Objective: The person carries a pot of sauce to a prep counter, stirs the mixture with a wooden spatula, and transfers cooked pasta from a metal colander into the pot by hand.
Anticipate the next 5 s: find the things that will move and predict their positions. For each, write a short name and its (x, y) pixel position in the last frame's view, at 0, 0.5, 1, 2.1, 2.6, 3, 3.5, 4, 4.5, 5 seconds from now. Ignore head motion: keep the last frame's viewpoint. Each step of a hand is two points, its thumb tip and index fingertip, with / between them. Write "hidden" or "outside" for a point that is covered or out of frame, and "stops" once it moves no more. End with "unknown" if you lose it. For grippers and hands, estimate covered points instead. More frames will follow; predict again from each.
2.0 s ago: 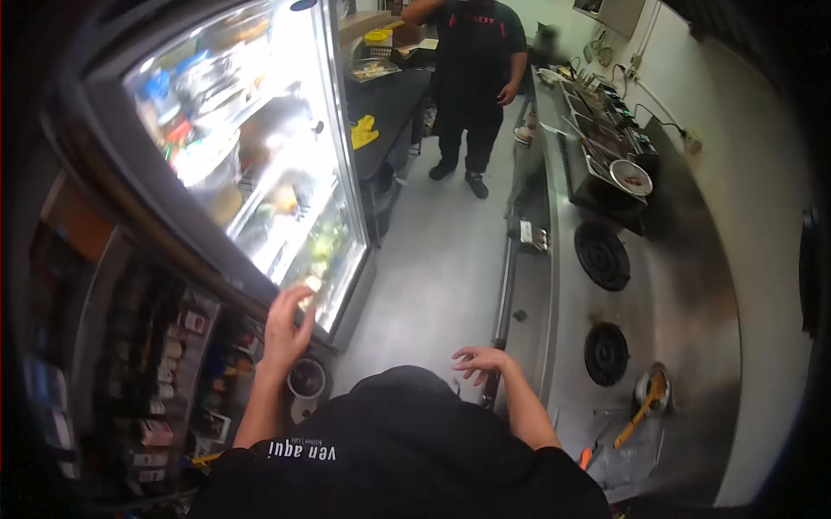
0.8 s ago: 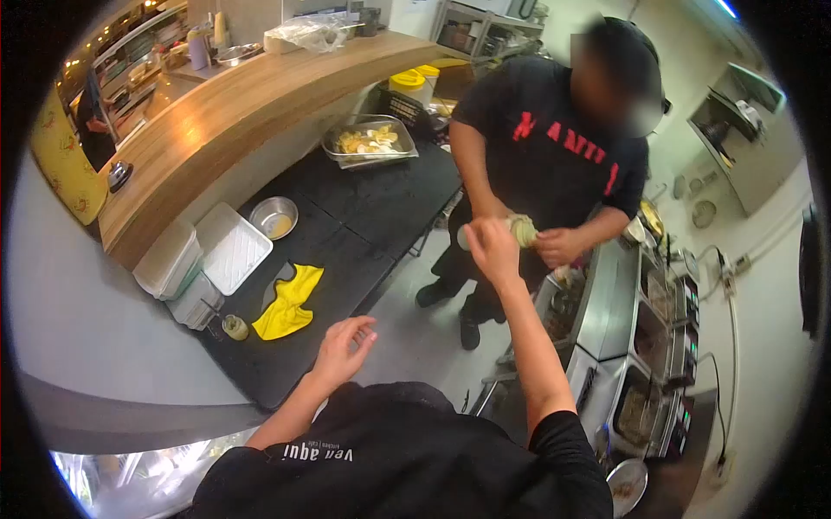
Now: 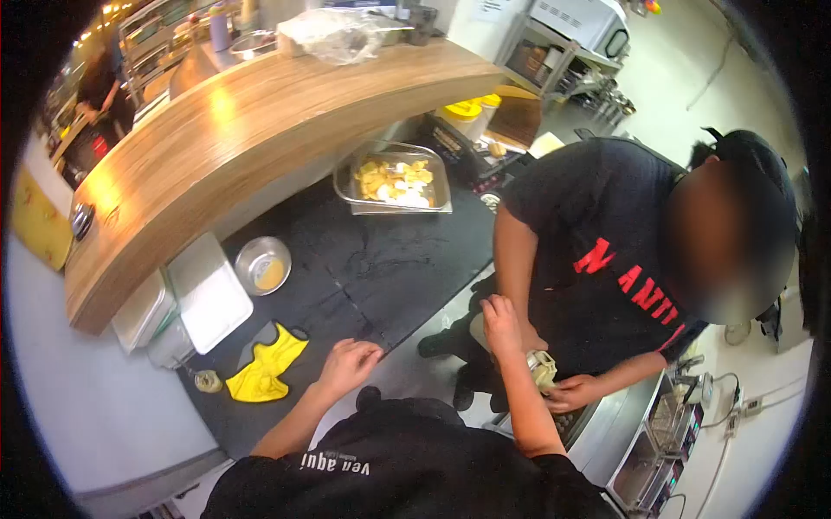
cream silicone spatula: hidden hidden hidden hidden hidden hidden hidden (578, 120) (488, 287) outside
left hand: (377, 356)/(375, 352) (371, 344)/(368, 344) (459, 335)/(457, 335) (532, 209)/(529, 211) (560, 182)/(558, 183) (568, 169)/(566, 170) (581, 202)/(579, 204) (585, 250)/(581, 252) (556, 314)/(541, 317) outside
right hand: (489, 313)/(485, 301) (537, 276)/(534, 267) (598, 243)/(596, 237) (621, 206)/(626, 198) (613, 181)/(617, 181) (594, 88)/(593, 87) (582, 66)/(583, 67) (573, 132)/(565, 129) (520, 292)/(502, 295) (333, 518)/outside

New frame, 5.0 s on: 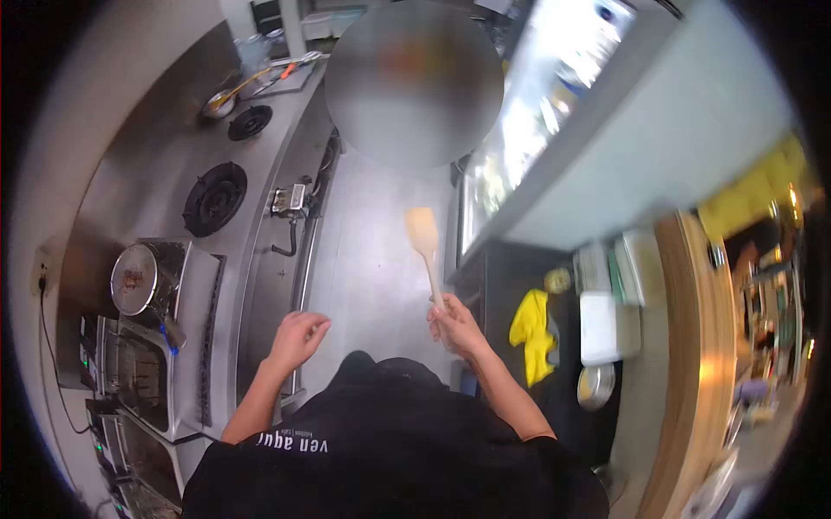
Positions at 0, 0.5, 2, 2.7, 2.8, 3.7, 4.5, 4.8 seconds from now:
cream silicone spatula: (430, 263) (432, 86) (340, 7) (233, 13) (243, 16) (171, 31) (123, 64) (122, 66)
left hand: (326, 326)/(325, 324) (383, 78)/(378, 83) (329, 1)/(327, 4) (234, 4)/(231, 5) (228, 7)/(223, 9) (167, 47)/(165, 50) (136, 86)/(134, 92) (134, 82)/(131, 88)
right hand: (439, 302)/(433, 295) (438, 97)/(434, 102) (343, 8)/(349, 10) (240, 11)/(244, 12) (249, 13)/(253, 13) (178, 27)/(180, 29) (126, 63)/(124, 67) (124, 66)/(122, 70)

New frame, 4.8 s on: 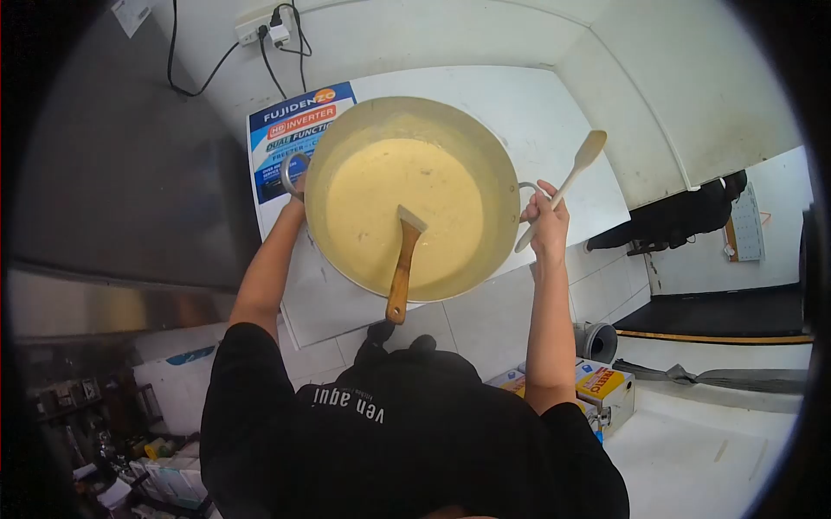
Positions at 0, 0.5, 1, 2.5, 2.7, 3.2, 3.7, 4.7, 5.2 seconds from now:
cream silicone spatula: (562, 189) (561, 204) (565, 218) (702, 345) (718, 356) (735, 333) (756, 271) (708, 127) (677, 99)
large metal pot of cream sauce: (412, 199) (412, 195) (417, 194) (667, 307) (691, 319) (715, 286) (732, 240) (693, 151) (663, 111)
wooden spatula: (404, 263) (409, 264) (397, 250) (649, 343) (673, 350) (699, 312) (731, 256) (718, 175) (685, 125)
gray and yellow cloth: hidden hidden hidden hidden hidden hidden hidden (699, 177) (662, 122)
left hand: (335, 176)/(334, 162) (330, 186)/(333, 169) (322, 167)/(325, 163) (650, 230)/(632, 241) (678, 255)/(666, 264) (712, 240)/(702, 247) (723, 187)/(717, 199) (694, 130)/(688, 136) (651, 83)/(649, 91)
right hand: (539, 191)/(537, 182) (536, 194)/(538, 194) (542, 208)/(547, 208) (695, 334)/(697, 336) (711, 344)/(713, 347) (729, 324)/(730, 327) (752, 263)/(752, 264) (704, 124)/(703, 124) (672, 97)/(670, 96)

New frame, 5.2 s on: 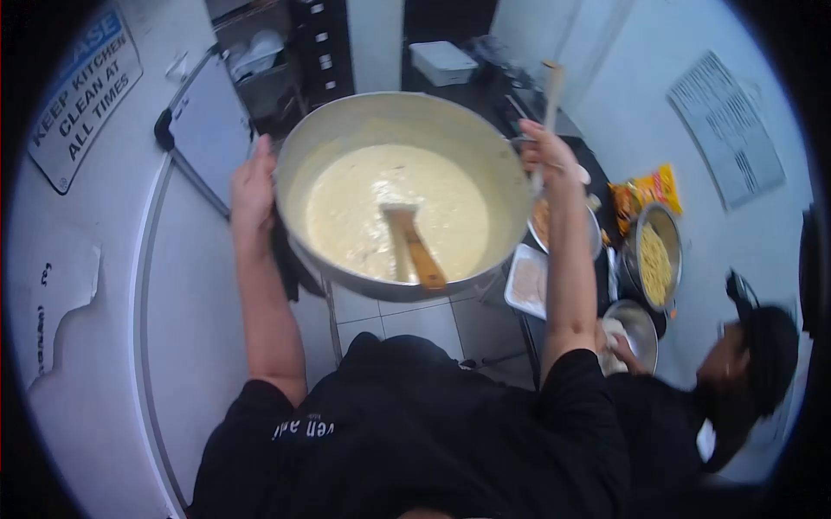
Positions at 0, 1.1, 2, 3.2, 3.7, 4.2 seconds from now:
cream silicone spatula: (548, 125) (606, 118) (579, 122) (533, 147) (551, 179) (553, 200)
large metal pot of cream sauce: (404, 195) (503, 99) (519, 99) (473, 108) (492, 127) (505, 178)
wooden spatula: (413, 245) (490, 118) (489, 102) (444, 105) (468, 130) (477, 181)
gray and yellow cloth: (293, 266) (421, 68) (471, 74) hidden (488, 69) (481, 85)
left hand: (262, 143)/(274, 171) (467, 56)/(465, 68) (516, 74)/(513, 80) (460, 75)/(458, 82) (489, 89)/(486, 98) (499, 99)/(498, 109)
right hand: (522, 122)/(521, 124) (595, 118)/(597, 119) (574, 121)/(576, 125) (520, 139)/(522, 142) (536, 172)/(542, 179) (541, 195)/(547, 199)

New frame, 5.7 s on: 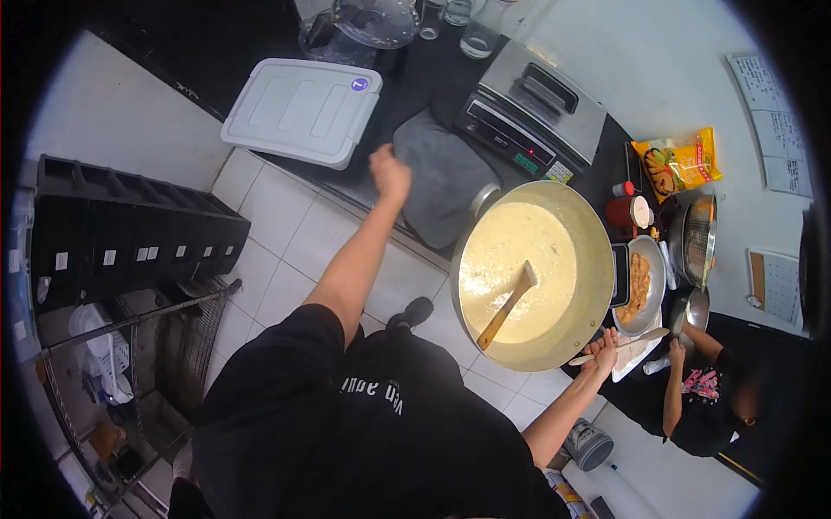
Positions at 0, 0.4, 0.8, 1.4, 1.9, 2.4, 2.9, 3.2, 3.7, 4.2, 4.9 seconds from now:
cream silicone spatula: (626, 344) (624, 344) (622, 344) (621, 344) (622, 343) (622, 344) (612, 305) (571, 250) (595, 202) (603, 171) (645, 190)
large metal pot of cream sauce: (534, 276) (534, 276) (533, 276) (532, 276) (532, 273) (534, 273) (498, 219) (449, 189) (442, 184) stops
wooden spatula: (506, 306) (505, 308) (504, 307) (503, 306) (502, 303) (501, 302) (461, 255) (412, 220) (407, 213) stops
digital kitchen scale: (534, 114) (534, 114) (534, 114) (534, 114) (534, 114) (534, 114) (534, 114) (534, 114) (534, 114) (538, 116) (589, 139)
left hand: (395, 162)/(392, 147) (425, 163)/(419, 152) (416, 155)/(421, 145) (388, 143)/(374, 128) (429, 243)/(429, 231) (504, 182)/(500, 204) (444, 102)/(446, 116) (389, 84)/(373, 104) (485, 59)/(452, 46) (506, 60)/(480, 76) (561, 90)/(533, 77)
right hand: (608, 330)/(612, 326) (608, 330)/(611, 327) (608, 329)/(611, 326) (607, 329)/(610, 325) (608, 329)/(610, 325) (609, 330)/(610, 326) (597, 287)/(598, 283) (552, 238)/(553, 235) (589, 205)/(580, 200) (602, 168)/(604, 163) (642, 184)/(642, 181)

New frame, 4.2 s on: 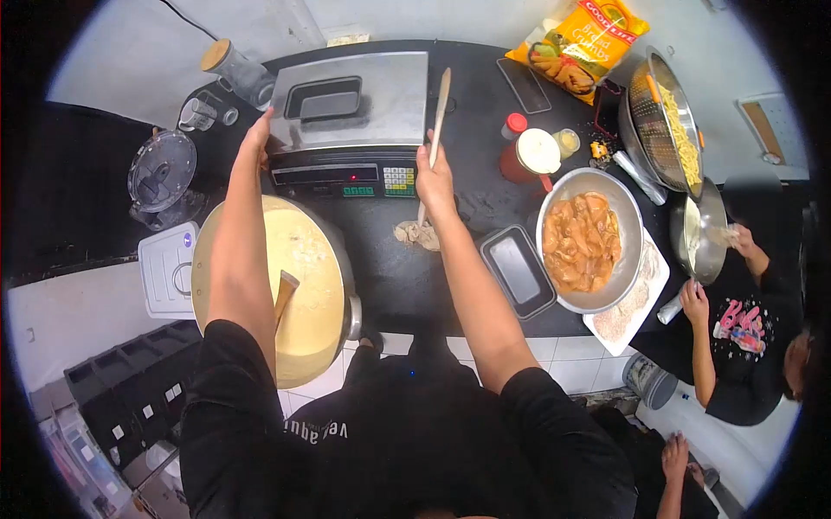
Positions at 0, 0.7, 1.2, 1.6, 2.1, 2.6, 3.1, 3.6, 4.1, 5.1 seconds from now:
cream silicone spatula: (434, 145) (509, 128) (427, 280) (434, 274) (341, 383) (341, 383) (341, 383) (341, 383) (341, 383) hidden
wooden spatula: (283, 300) (283, 300) (283, 300) (283, 300) (283, 300) (320, 257) (301, 287) (298, 315) (316, 207) (309, 268)
digital kitchen scale: (348, 125) (414, 107) (408, 111) stops
left hand: (269, 107)/(273, 132) (322, 95)/(302, 100) (196, 334)/(185, 327) (210, 333)/(195, 327) (210, 338)/(198, 332) (210, 335)/(197, 325) (204, 334)/(187, 330) (203, 334)/(188, 329) (203, 333)/(189, 328) (230, 351)/(246, 328)
right hand: (423, 146)/(433, 132) (494, 126)/(501, 116) (442, 317)/(447, 304) (446, 299)/(450, 285) (242, 371)/(252, 350) (296, 310)/(306, 304) (282, 339)/(282, 324) (291, 365)/(294, 358) (291, 261)/(299, 249) (294, 320)/(300, 314)

